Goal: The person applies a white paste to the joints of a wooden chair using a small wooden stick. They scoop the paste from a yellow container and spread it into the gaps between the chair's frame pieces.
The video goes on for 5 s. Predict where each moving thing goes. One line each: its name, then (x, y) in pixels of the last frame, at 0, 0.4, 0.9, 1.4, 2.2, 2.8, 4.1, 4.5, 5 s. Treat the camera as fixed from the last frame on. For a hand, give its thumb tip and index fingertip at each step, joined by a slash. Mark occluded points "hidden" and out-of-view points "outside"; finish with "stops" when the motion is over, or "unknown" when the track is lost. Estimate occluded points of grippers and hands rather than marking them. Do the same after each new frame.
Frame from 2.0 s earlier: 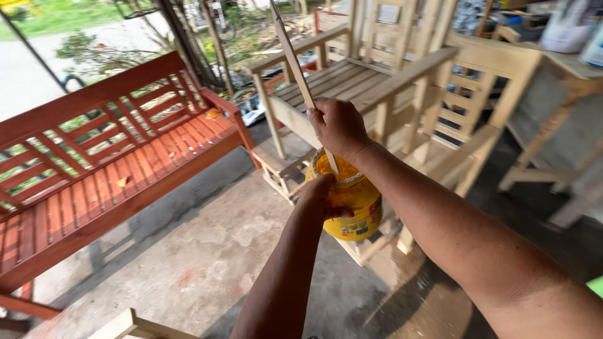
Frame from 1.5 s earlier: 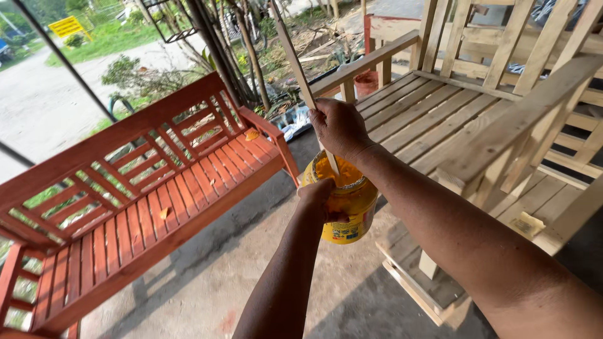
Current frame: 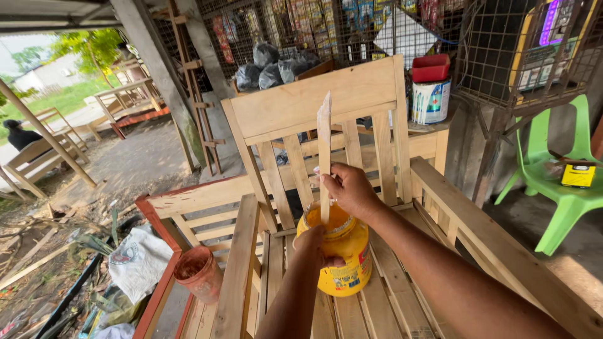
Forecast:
flat wooden stick: (324, 160) (313, 161) (302, 169) (308, 186) (284, 220) (278, 260) (269, 219) (262, 212) (244, 199)
left hand: (324, 225)/(328, 231) (317, 219)/(321, 229) (309, 217)/(315, 228) (314, 221)/(305, 239) (298, 204)/(311, 216) (287, 230)/(299, 232) (268, 231)/(268, 228) (260, 216)/(262, 215) (243, 186)/(247, 188)
right hand: (322, 177)/(318, 173) (313, 174)/(312, 173) (303, 184)/(306, 184) (309, 196)/(311, 193) (293, 207)/(288, 197) (299, 253)/(288, 231) (311, 176)/(300, 162) (301, 168)/(292, 156) (281, 158)/(270, 142)

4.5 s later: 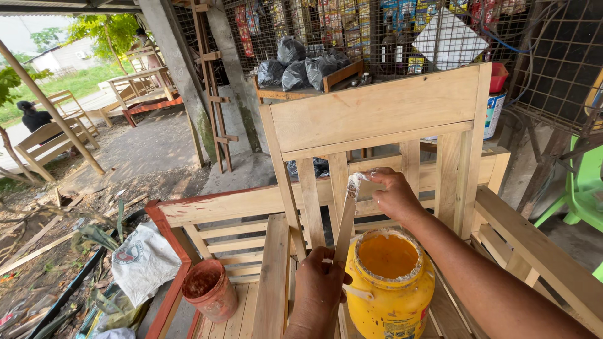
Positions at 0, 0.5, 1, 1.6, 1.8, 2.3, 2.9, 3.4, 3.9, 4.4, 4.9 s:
flat wooden stick: (341, 254) (317, 234) (277, 220) (248, 215) (243, 214) (234, 213) (230, 209) (221, 207) stops
left hand: (341, 260)/(340, 257) (317, 217)/(319, 219) (275, 211)/(279, 211) (247, 206)/(251, 209) (240, 205)/(245, 208) (231, 203)/(237, 206) (227, 203)/(231, 205) (218, 201)/(222, 202) stops
right hand: (378, 192)/(365, 176) (352, 178)/(339, 157) (307, 163)/(301, 148) (279, 159)/(267, 146) (274, 160)/(256, 145) (270, 156)/(252, 151) (269, 160)/(248, 152) (263, 165)/(248, 150) (257, 161)/(250, 154) (260, 156)/(242, 150) (264, 162)/(247, 158)

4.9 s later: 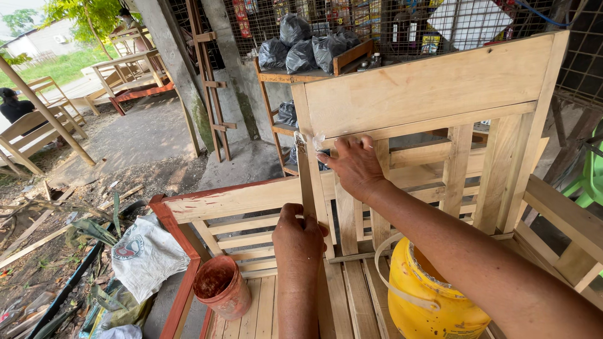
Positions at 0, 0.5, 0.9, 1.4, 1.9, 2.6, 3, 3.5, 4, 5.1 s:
flat wooden stick: (310, 219) (308, 218) (309, 217) (324, 217) (323, 210) (321, 205) (314, 200) stops
left hand: (307, 213)/(308, 212) (308, 213)/(308, 213) (307, 211)/(307, 210) (321, 216)/(326, 214) (323, 211)/(327, 209) (317, 207)/(324, 207) (312, 201)/(317, 202) (307, 202)/(310, 202) stops
right hand: (344, 161)/(320, 155) (336, 165)/(315, 148) (342, 162)/(320, 143) (350, 158)/(329, 134) (333, 147)/(314, 134) (336, 108)/(307, 88) (335, 103)/(309, 91) (324, 96)/(305, 84) (320, 93)/(305, 79) (332, 102)/(300, 87)

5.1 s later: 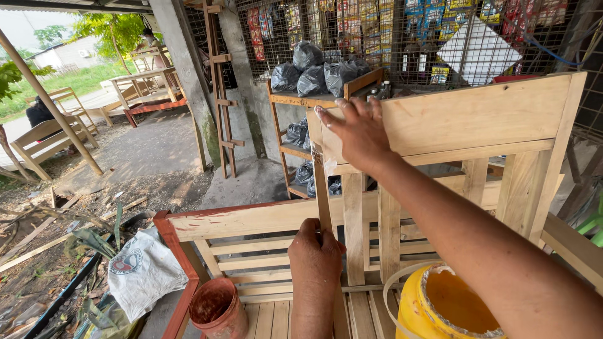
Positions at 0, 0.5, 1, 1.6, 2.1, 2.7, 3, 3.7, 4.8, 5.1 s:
right hand: (351, 129)/(320, 113) (345, 126)/(326, 114) (350, 131)/(322, 126) (341, 136)/(328, 126) (343, 138)/(322, 136) (350, 145)/(323, 147) (345, 135)/(323, 124) (347, 139)/(322, 134) (344, 150)/(332, 147) (347, 145)/(324, 135)

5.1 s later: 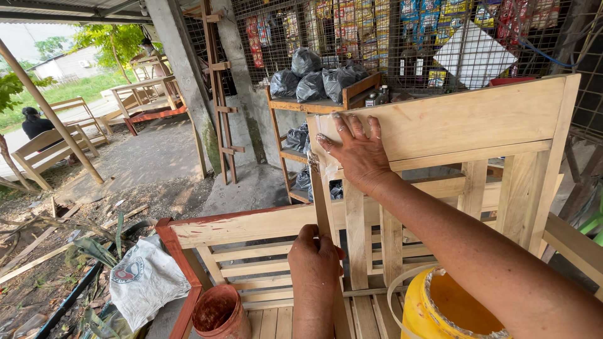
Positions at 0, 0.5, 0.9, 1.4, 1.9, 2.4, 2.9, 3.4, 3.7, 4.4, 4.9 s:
right hand: (345, 149)/(321, 140) (343, 154)/(316, 154) (348, 147)/(322, 142) (349, 146)/(327, 154) (364, 177)/(344, 170) (359, 182)/(342, 177) (363, 177)/(336, 165) (360, 181)/(328, 172) (360, 183)/(328, 179) (372, 185)/(349, 176) (370, 183)/(351, 174)

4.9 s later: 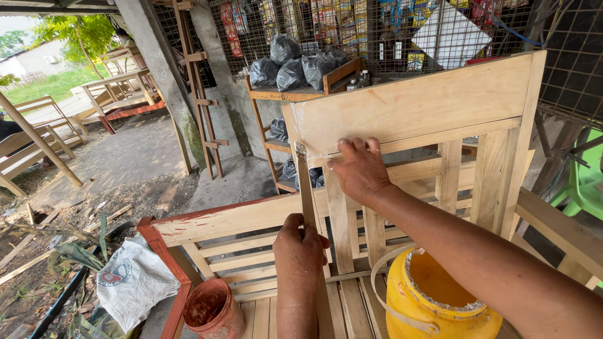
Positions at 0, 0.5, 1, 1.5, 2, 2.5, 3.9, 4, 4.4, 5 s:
flat wooden stick: (310, 226) (313, 226) (303, 226) (305, 225) (304, 224) (306, 224) (321, 220) (321, 220) (322, 222) (306, 221)
left hand: (308, 224)/(314, 222) (309, 226)/(318, 224) (299, 226)/(309, 222) (303, 224)/(312, 221) (302, 224)/(310, 220) (303, 225)/(311, 219) (323, 218)/(332, 225) (323, 218)/(334, 225) (324, 221)/(332, 228) (308, 218)/(320, 231)
right hand: (344, 168)/(326, 160) (342, 160)/(310, 152) (352, 165)/(328, 152) (350, 166)/(325, 155) (350, 170)/(320, 158) (366, 167)/(342, 154) (344, 159)/(330, 135) (345, 158)/(330, 133) (350, 156)/(333, 142) (358, 171)/(333, 153)

